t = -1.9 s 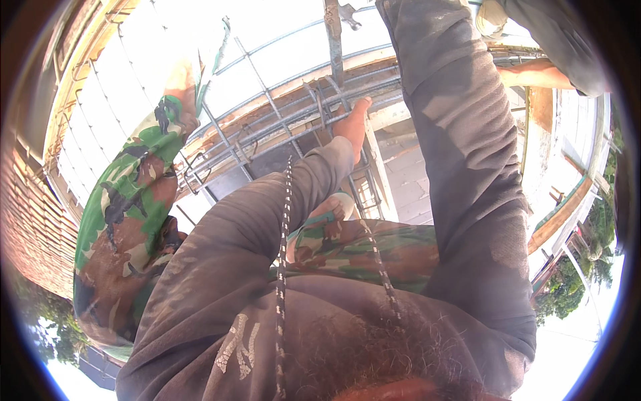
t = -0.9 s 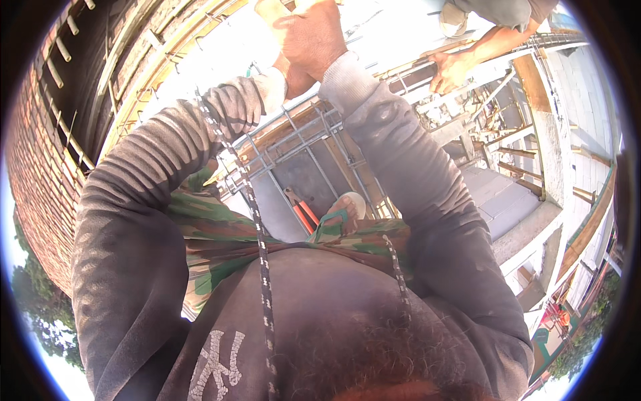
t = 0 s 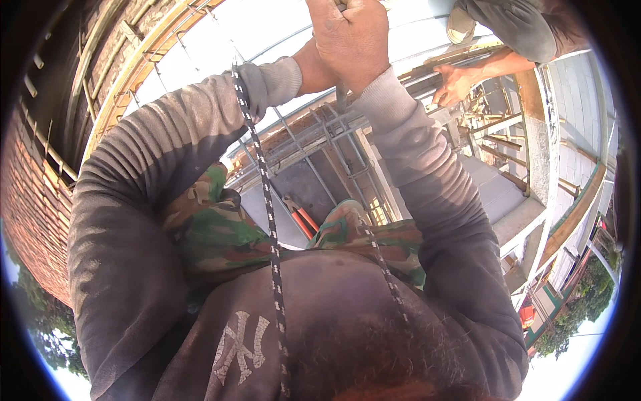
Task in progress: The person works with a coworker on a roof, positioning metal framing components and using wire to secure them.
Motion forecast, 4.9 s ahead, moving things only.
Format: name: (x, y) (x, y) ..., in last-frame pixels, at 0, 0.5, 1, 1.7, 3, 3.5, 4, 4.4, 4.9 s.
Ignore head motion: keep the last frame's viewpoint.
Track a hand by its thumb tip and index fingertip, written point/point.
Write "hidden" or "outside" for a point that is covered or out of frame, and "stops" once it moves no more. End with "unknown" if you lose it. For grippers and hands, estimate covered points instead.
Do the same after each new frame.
steel pry bar: (342, 70) (331, 60) (320, 52) (311, 58) (301, 131) (330, 146) (355, 160) (315, 61) (326, 69)
left hand: (362, 76)/(361, 70) (306, 82)/(305, 84) (337, 143)/(309, 135) (338, 144)/(311, 145) (322, 127)/(309, 117) (342, 103)/(333, 114) (361, 140)/(350, 146) (348, 72)/(345, 77) (316, 25)/(316, 45)
right hand: outside/(332, 21) outside/(390, 7) outside outside (255, 72)/(260, 69) (281, 134)/(292, 136) (350, 220)/(368, 228) (271, 25)/(282, 23) (373, 140)/(372, 122)

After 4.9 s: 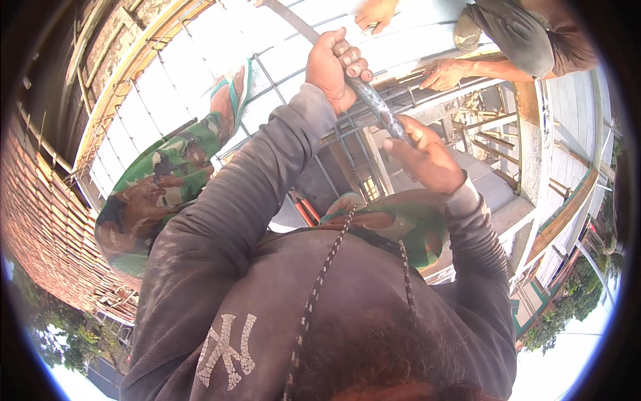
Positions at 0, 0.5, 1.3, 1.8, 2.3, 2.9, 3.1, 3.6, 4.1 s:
steel pry bar: (349, 76) (360, 147) (352, 150) (297, 61) (359, 129) (329, 67) (319, 62) (324, 55) (304, 39)
left hand: (340, 32)/(340, 52) (373, 148)/(365, 157) (323, 156)/(309, 147) (325, 157)/(313, 155) (325, 158)/(314, 154) (326, 157)/(317, 152) stops
right hand: (388, 144)/(386, 126) (390, 228)/(388, 227) (408, 220)/(394, 187) (325, 81)/(332, 60) (433, 201)/(414, 178) (384, 38)/(355, 36) (368, 25)/(345, 28) (356, 21)/(342, 25) outside/(316, 0)

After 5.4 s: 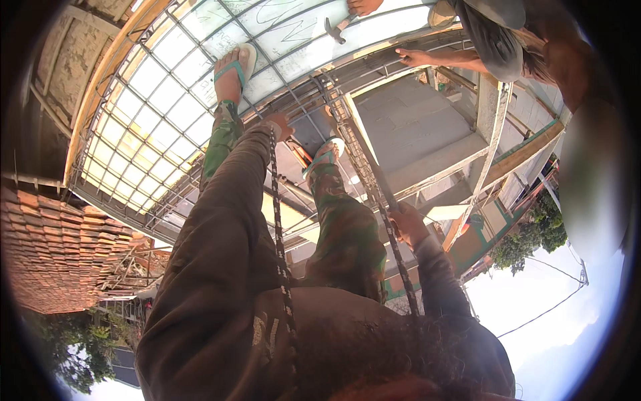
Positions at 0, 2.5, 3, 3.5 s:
steel pry bar: (365, 157) (155, 226) stops
left hand: (292, 125)/(285, 113) outside outside outside
right hand: (391, 212)/(389, 212) (117, 237)/(125, 236) unknown

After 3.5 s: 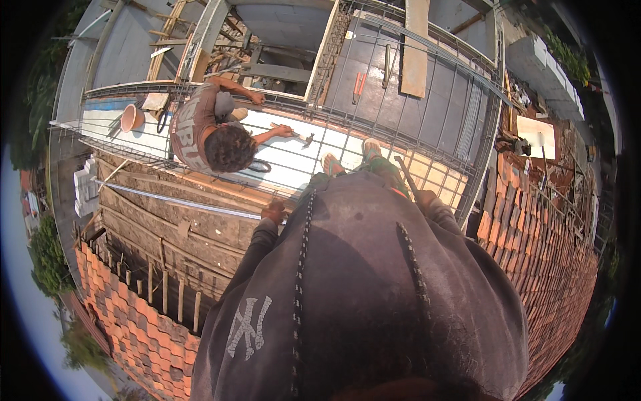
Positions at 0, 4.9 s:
left hand: (287, 206)/(285, 204) (282, 192)/(279, 188)

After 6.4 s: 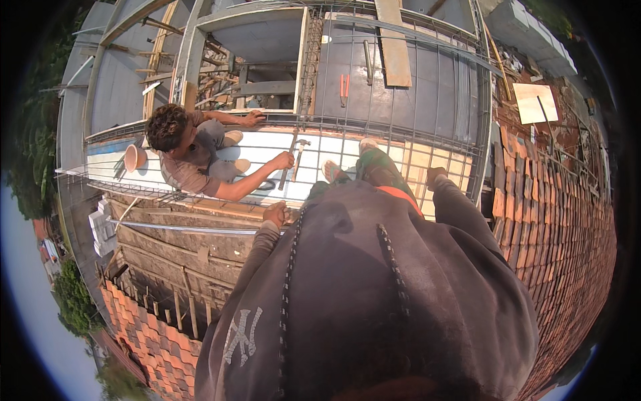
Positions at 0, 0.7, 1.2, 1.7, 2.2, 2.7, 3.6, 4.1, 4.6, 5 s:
left hand: (284, 202)/(285, 204) (323, 220)/(320, 212) (346, 222)/(339, 217) (366, 217)/(362, 216) (377, 182)/(375, 181) (346, 132)/(347, 130) (336, 117)/(334, 130) (334, 118)/(339, 127) stops
right hand: (428, 186)/(432, 180) (450, 165)/(449, 160) (444, 151)/(444, 145) (465, 117)/(461, 118) (428, 44)/(425, 46) (404, 8)/(404, 11) (319, 80)/(321, 77) (316, 78)/(318, 75) stops

